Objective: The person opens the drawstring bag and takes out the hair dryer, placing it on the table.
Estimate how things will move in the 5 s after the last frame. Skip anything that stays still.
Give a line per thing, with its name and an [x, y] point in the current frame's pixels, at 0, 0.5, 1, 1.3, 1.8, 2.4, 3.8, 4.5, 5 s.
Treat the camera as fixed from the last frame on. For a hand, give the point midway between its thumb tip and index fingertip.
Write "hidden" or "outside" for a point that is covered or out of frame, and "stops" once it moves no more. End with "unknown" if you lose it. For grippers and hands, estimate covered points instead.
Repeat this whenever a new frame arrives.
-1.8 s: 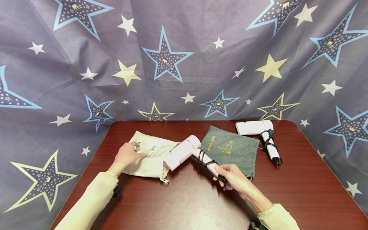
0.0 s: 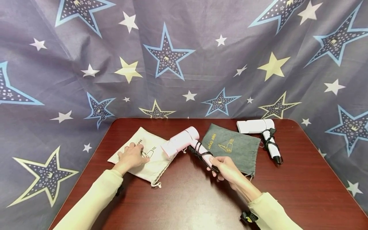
pink hair dryer with black cord: [194, 144] [191, 140] [190, 138] [190, 136] [189, 137] [188, 138] [186, 141] stops
right hand: [204, 161] [198, 157] [194, 153] [192, 151] [189, 150] [186, 152] [183, 159] stops

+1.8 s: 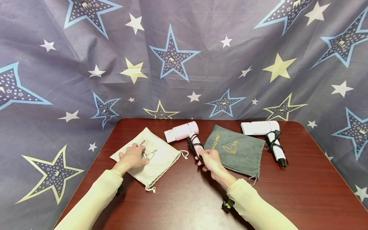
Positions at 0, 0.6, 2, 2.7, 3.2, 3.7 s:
right hand: [193, 151] [190, 152] [187, 160] [187, 162] stops

